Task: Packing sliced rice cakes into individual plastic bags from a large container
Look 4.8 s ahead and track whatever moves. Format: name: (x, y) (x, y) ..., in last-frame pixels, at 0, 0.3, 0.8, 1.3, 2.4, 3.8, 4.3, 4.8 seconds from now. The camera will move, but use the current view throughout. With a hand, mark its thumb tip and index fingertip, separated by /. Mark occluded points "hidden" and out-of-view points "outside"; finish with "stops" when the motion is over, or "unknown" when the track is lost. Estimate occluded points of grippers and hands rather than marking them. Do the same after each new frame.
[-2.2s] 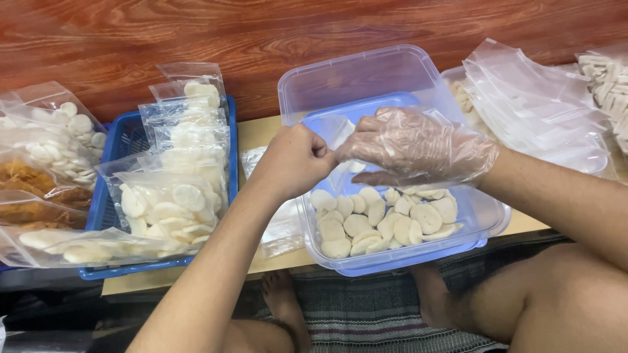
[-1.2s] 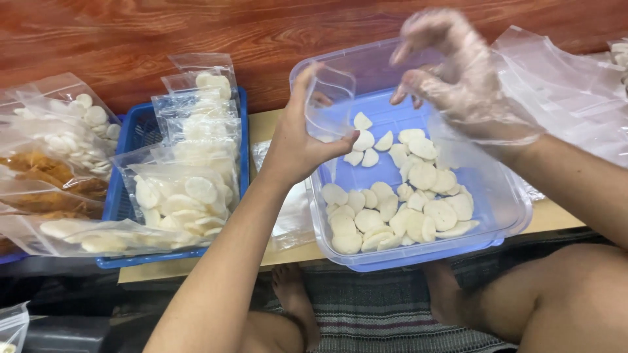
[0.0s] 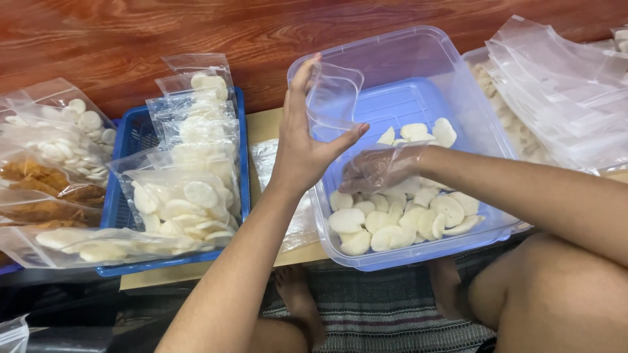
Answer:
clear zip plastic bag: (334, 106) (359, 117) (361, 126) (367, 128) (395, 124) (385, 124) (359, 104) (353, 120)
handful of white rice cake slices: hidden hidden hidden (407, 184) (415, 103) (384, 143) (382, 139) (389, 143)
left hand: (369, 131)/(318, 60) (383, 154)/(353, 73) (375, 156)/(362, 87) (392, 160)/(357, 89) (412, 163)/(375, 73) (412, 160)/(365, 72) (378, 104)/(317, 41) (340, 114)/(328, 56)
right hand: (342, 190)/(360, 200) (384, 152)/(403, 153) (413, 179)/(408, 167) (413, 222)/(397, 205) (425, 109)/(423, 87) (388, 86)/(406, 83) (395, 181)/(363, 121) (387, 166)/(375, 138)

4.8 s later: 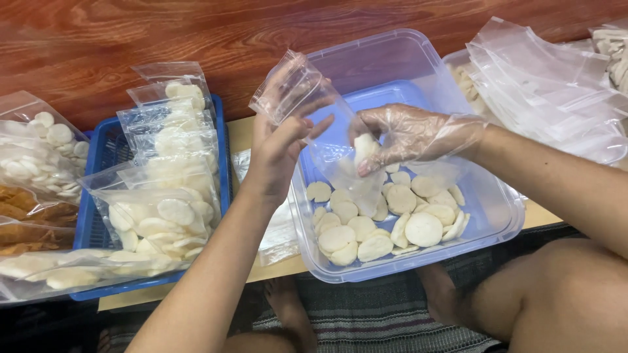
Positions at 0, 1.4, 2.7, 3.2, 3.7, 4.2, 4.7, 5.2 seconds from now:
clear zip plastic bag: (329, 129) (340, 137) (351, 146) (349, 146) (343, 119) (342, 122) (339, 132) (333, 129)
handful of white rice cake slices: (366, 153) (341, 173) (351, 175) (350, 176) (374, 160) hidden hidden hidden
handful of white rice cake slices: hidden hidden (344, 105) (330, 109) (353, 143) (346, 158) hidden hidden
left hand: (312, 126)/(299, 65) (316, 110)/(319, 115) (319, 129)/(328, 106) (309, 133)/(317, 121) (298, 111)/(296, 109) (301, 107)/(299, 107) (299, 104)/(298, 106) (294, 94)/(292, 99)
right hand: (365, 176)/(353, 146) (381, 190)/(373, 170) (349, 96)/(350, 88) (342, 110)/(340, 101) (353, 144)/(344, 112) (344, 144)/(338, 141) (327, 162)/(317, 158) (325, 154)/(328, 173)

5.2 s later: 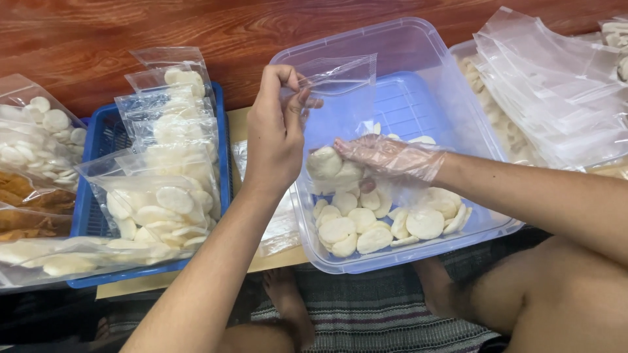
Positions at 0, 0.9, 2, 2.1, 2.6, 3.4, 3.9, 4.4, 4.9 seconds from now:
clear zip plastic bag: (339, 123) (342, 126) (352, 127) (354, 127) (350, 130) (326, 99) (340, 107) (337, 114) (353, 112)
left hand: (302, 86)/(301, 91) (303, 96)/(302, 99) (314, 81)/(323, 86) (323, 86)/(325, 86) (321, 93)/(323, 95) (338, 126)/(315, 114) (346, 130)/(328, 121) (344, 143)/(338, 134) (333, 101)/(327, 59)
right hand: (331, 149)/(333, 168) (339, 171)/(327, 157) (331, 155)/(325, 165) (339, 155)/(320, 163) (336, 168)/(329, 165) (349, 181)/(339, 153) (342, 169)/(339, 155) (339, 161)/(336, 156) (355, 150)/(347, 150)

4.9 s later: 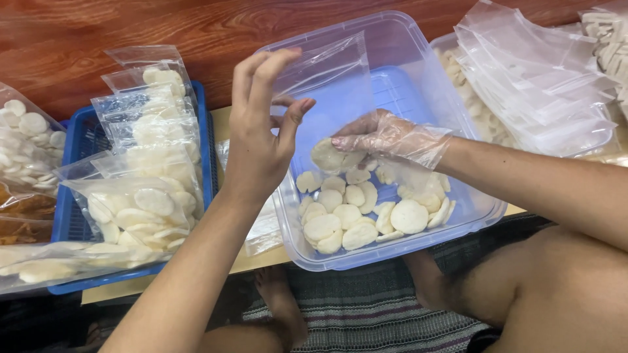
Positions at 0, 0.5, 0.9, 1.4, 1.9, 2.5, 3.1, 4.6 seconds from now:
clear zip plastic bag: (332, 108) (338, 112) (336, 113) (341, 134) (324, 129) (330, 132) (333, 131) (332, 140)
handful of white rice cake slices: hidden hidden hidden hidden hidden hidden (396, 129) (337, 89)
left hand: (309, 97)/(298, 54) (320, 96)/(312, 66) (319, 98)/(311, 95) (325, 113)/(330, 115) (307, 110)/(304, 114) (322, 108)/(316, 114) (322, 105)/(316, 112) (332, 121)/(320, 117)
right hand: (337, 147)/(330, 147) (345, 163)/(341, 155) (342, 165)/(335, 157) (331, 157)/(307, 121) (366, 191)/(340, 127) (424, 184)/(388, 161) (398, 125)/(381, 118) (347, 90)/(327, 74)

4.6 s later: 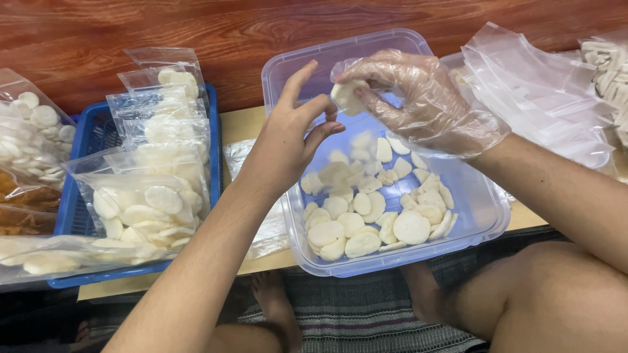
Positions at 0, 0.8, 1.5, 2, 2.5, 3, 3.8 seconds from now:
clear zip plastic bag: (339, 145) (342, 132) (347, 144) (346, 142) (326, 121) (322, 127) (337, 141)
handful of white rice cake slices: (348, 96) (329, 139) (349, 151) (352, 163) (336, 133) (332, 140) hidden
left hand: (341, 127)/(329, 122) (328, 111)/(321, 108) (331, 107)/(328, 113) (324, 107)/(321, 114) (305, 91)/(301, 99) (307, 99)/(301, 105) (326, 128)/(317, 119)
right hand: (357, 98)/(340, 81) (358, 136)/(351, 40) (335, 163)/(325, 159) (338, 160)/(327, 152) (358, 189)/(373, 174) (327, 239)/(316, 222) (335, 205)/(331, 198)

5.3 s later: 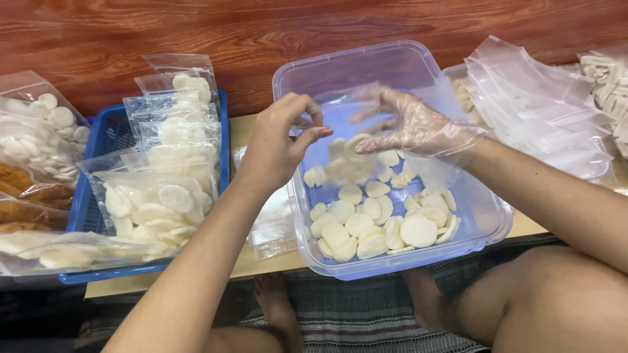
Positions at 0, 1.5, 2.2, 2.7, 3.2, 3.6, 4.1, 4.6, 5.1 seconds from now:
clear zip plastic bag: (348, 137) (359, 111) (361, 143) (367, 143) (368, 147) (374, 152) (379, 146) (348, 121) (351, 136)
left hand: (327, 128)/(319, 128) (340, 140)/(337, 126) (346, 124)/(348, 98) (341, 123)/(342, 105) (348, 138)/(339, 120) (357, 122)/(344, 121) (370, 100)/(368, 107) (311, 76)/(311, 88) (327, 92)/(325, 110)
right hand: (358, 156)/(353, 96) (345, 109)/(332, 115) (360, 130)/(346, 153) (375, 136)/(350, 158) (365, 137)/(351, 155) (366, 145)/(360, 165) (376, 154)/(347, 143) (376, 176)/(357, 158) (368, 175)/(358, 170)

